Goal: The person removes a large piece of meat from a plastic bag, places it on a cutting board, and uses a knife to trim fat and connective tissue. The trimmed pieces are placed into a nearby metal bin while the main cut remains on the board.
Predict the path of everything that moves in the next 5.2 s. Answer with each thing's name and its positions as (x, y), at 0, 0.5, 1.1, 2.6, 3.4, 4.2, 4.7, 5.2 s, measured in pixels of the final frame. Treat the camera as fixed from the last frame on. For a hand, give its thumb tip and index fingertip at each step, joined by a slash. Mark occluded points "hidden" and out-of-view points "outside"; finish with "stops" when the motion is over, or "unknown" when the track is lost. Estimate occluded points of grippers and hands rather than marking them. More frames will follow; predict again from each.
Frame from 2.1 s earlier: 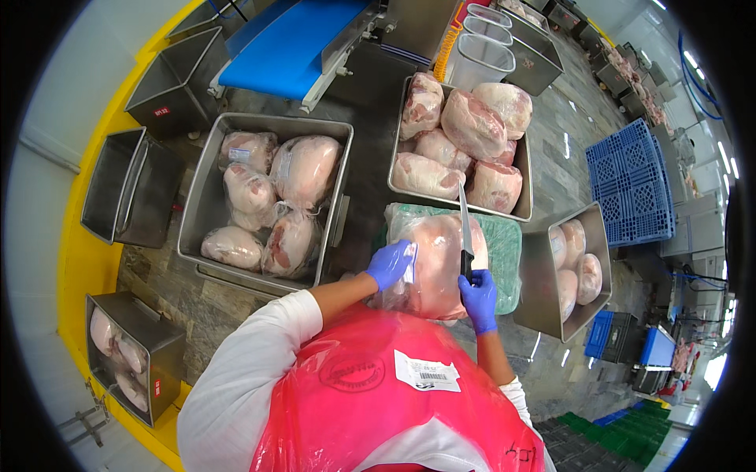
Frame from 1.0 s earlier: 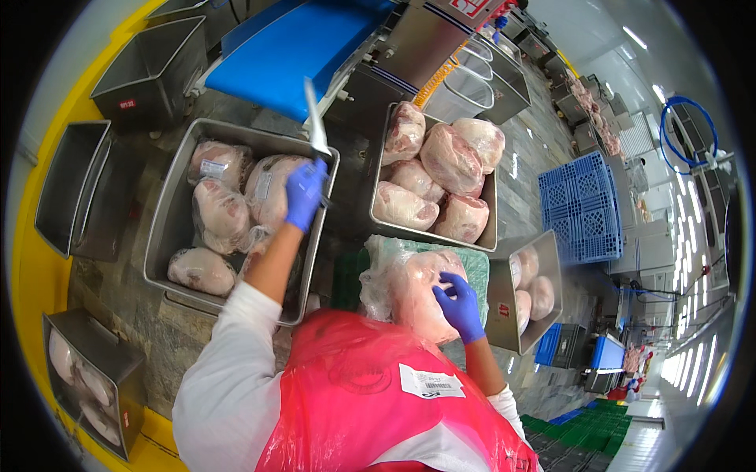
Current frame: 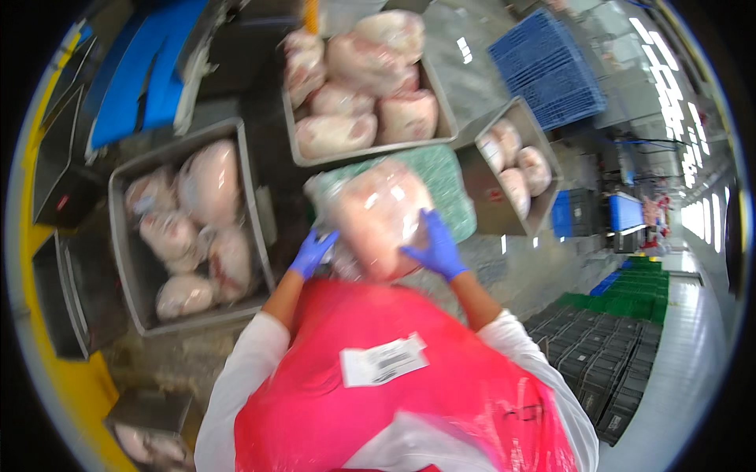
large piece of raw meat: (380, 219) (369, 217) (382, 220) (443, 181) (460, 186) (469, 185) (462, 186) (471, 189)
clear plastic bag with label: (351, 224) (329, 240) (350, 236) (349, 214) (344, 184) (408, 205) (436, 197) (449, 179)
left hand: (335, 234)/(322, 227) (308, 253)/(307, 261) (309, 228)/(330, 218) (276, 241)/(260, 227) (224, 204)/(200, 177) (410, 181)/(403, 160) (425, 184)/(414, 172) (462, 180)/(453, 155)
right hand: (403, 250)/(425, 211) (393, 251)/(410, 198) (400, 252)/(417, 195) (472, 167)/(455, 166) (489, 197)/(494, 184) (449, 259)/(448, 261) (491, 192)/(494, 196) (486, 138)/(489, 144)

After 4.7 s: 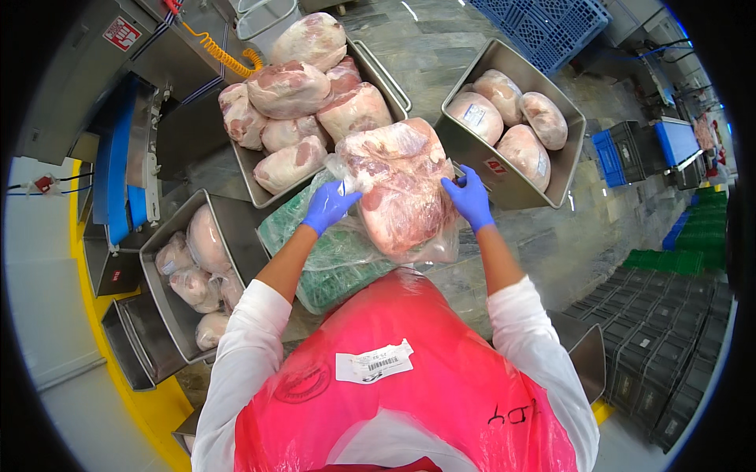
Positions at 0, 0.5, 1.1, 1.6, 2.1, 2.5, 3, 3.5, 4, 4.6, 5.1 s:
large piece of raw meat: (399, 186) (394, 193) (393, 191) (344, 195) (359, 201) (372, 197) (370, 209) (365, 212) (345, 236) (346, 209) (335, 208)
clear plastic bag with label: (378, 206) (371, 187) (368, 208) (314, 245) (355, 250) (359, 246) (351, 252) (356, 257) (308, 254) (330, 275) (328, 269)
left hand: (358, 197)/(348, 186) (389, 182)/(370, 157) (334, 158)/(338, 162) (235, 252)/(241, 252) (350, 259)/(342, 248) (316, 265)/(309, 265) (316, 245)/(318, 243) (331, 300)/(335, 303) (250, 225)/(259, 215) (276, 294)/(280, 288) (286, 265)/(294, 267)
right hand: (448, 178)/(458, 179) (408, 117)/(411, 123) (434, 199)/(448, 190) (398, 156)/(401, 160) (403, 179)/(407, 172) (470, 156)/(464, 159) (437, 222)/(436, 240) (431, 180)/(421, 181) (426, 200)/(408, 202) (405, 278)/(416, 274) (356, 267)/(355, 264)

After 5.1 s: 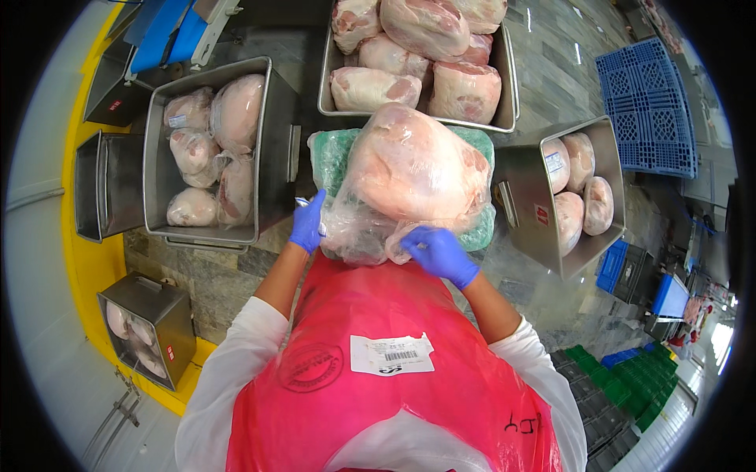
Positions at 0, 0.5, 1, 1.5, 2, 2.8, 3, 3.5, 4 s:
large piece of raw meat: (417, 169) (415, 176) (386, 188) (427, 180) (433, 163) (442, 163) (443, 165) (429, 155) (435, 158)
clear plastic bag with label: (372, 222) (381, 226) (350, 221) (391, 214) (375, 196) (392, 200) (408, 209) (392, 220) (400, 222)
left hand: (324, 188)/(329, 194) (359, 208)/(372, 217) (332, 206)/(339, 199) (385, 186)/(388, 173) (353, 213)/(356, 216) (394, 183)/(387, 186) (419, 214)/(415, 214) (395, 192)/(383, 181) (393, 188)/(388, 176)
right hand: (409, 241)/(408, 236) (473, 148)/(471, 146) (448, 192)/(437, 200) (449, 168)/(471, 142) (453, 151)/(469, 118) (468, 168)/(482, 134) (477, 227)/(494, 206) (393, 261)/(395, 252) (476, 215)/(491, 202)

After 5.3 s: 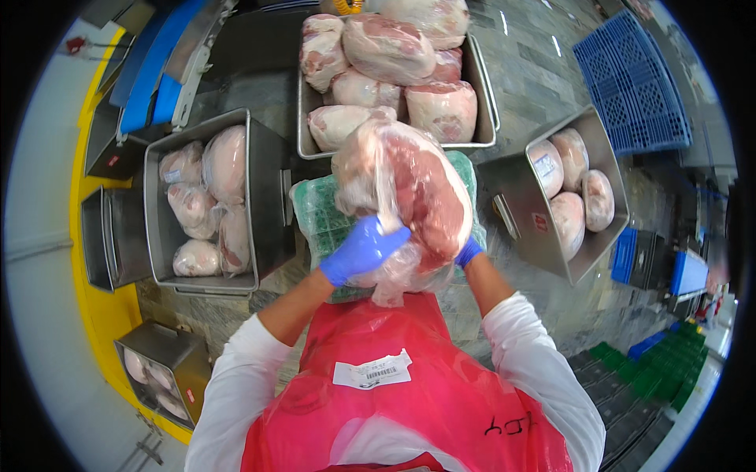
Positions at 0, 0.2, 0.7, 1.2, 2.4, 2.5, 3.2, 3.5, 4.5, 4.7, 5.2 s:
large piece of raw meat: (408, 195) (400, 221) (400, 226) (411, 226) (397, 216) (399, 215) (378, 229) (392, 225) (395, 227) (400, 241) (393, 233)
clear plastic bag with label: (384, 236) (378, 258) (370, 251) (395, 255) (374, 193) (370, 180) (312, 160) (371, 156) (351, 185) (378, 183) (413, 221)
left hand: (403, 239)/(403, 231) (392, 211)/(395, 205) (366, 211)/(362, 193) (383, 225)/(387, 207) (355, 192)/(346, 184) (345, 184)/(344, 178) (316, 143)/(324, 131) (387, 143)/(383, 137) (369, 172)/(365, 171) (422, 206)/(414, 194) (425, 258)/(421, 241)
right hand: (439, 206)/(425, 196) (413, 248)/(401, 239) (406, 291)/(397, 293) (404, 281)/(396, 275) (383, 248)/(396, 215) (389, 263)/(404, 220) (376, 281)/(382, 228) (356, 232)/(370, 206) (430, 239)/(451, 219) (431, 278)/(446, 259) (364, 213)/(354, 171)

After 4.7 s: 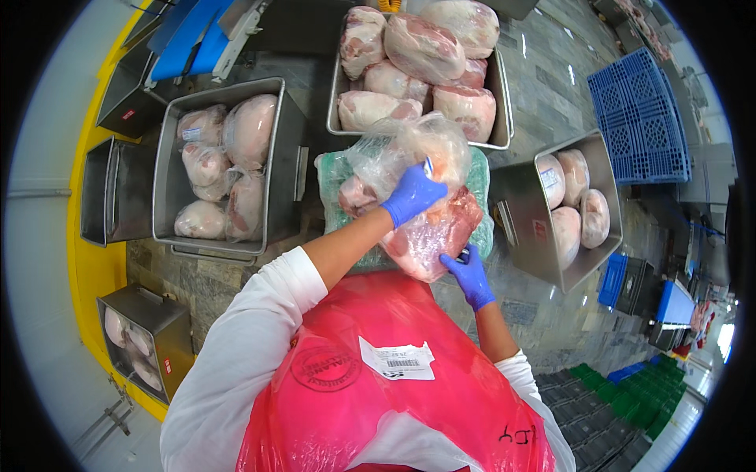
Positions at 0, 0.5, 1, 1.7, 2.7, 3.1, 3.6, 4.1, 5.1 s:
large piece of raw meat: (416, 221) (416, 207) (410, 201) (406, 200) (424, 210) (432, 209) (432, 201) (431, 213) (424, 200)
clear plastic bag with label: (408, 159) (435, 198) (450, 221) (452, 238) (451, 259) (454, 259) (442, 255) (404, 218) (396, 195)
left hand: (445, 186)/(438, 175) (440, 236)/(438, 221) (434, 241)/(450, 211) (442, 248)/(455, 225) (431, 249)/(445, 238) (444, 244)/(457, 234) (438, 233)/(449, 221) (386, 220)/(396, 178) (206, 98)/(202, 101)
right hand: (442, 258)/(455, 245) (393, 183)/(391, 143) (444, 237)/(449, 244) (455, 160)/(457, 161) (454, 224)/(455, 196) (461, 235)/(467, 214) (451, 254)/(466, 219) (424, 239)/(430, 205) (408, 218)/(412, 192)

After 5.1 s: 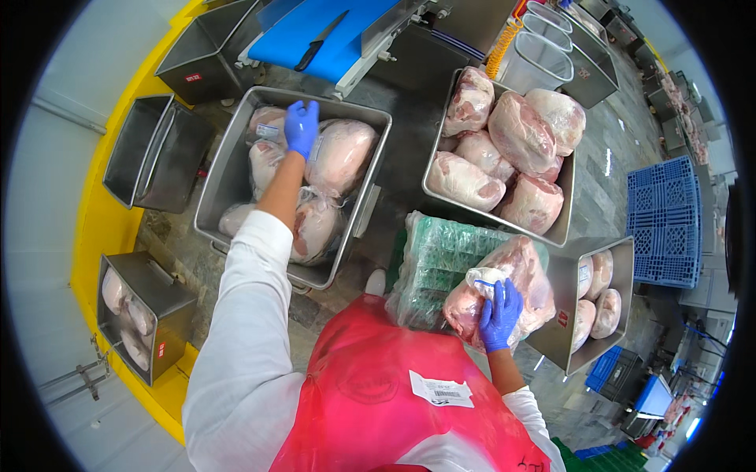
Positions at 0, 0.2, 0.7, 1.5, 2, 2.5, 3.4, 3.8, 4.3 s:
long knife with black handle: (321, 40) (321, 40) (329, 40) (567, 290) (537, 365) (559, 339) (519, 328) (552, 346) (561, 325)
large piece of raw meat: (504, 293) (504, 296) (505, 296) (529, 316) (516, 314) (514, 306) stops
clear plastic bag with label: (487, 283) (490, 288) (488, 291) (507, 294) (480, 290) (484, 288) (491, 285) (489, 289) (488, 291)
left hand: (323, 105)/(313, 105) (308, 79)/(311, 87) (307, 55)/(307, 58) (508, 327)/(512, 317) (507, 304)/(515, 280) (504, 304)/(507, 292) (506, 308)/(501, 304) (509, 320)/(513, 300) (503, 325)/(505, 310)
right hand: (488, 304)/(499, 284) (487, 309)/(502, 289) (483, 312)/(499, 293) (507, 324)/(515, 303) (523, 379)/(531, 369) (555, 373)/(561, 358) (498, 366)/(515, 352) (539, 386)/(551, 369) (570, 352)/(570, 337)

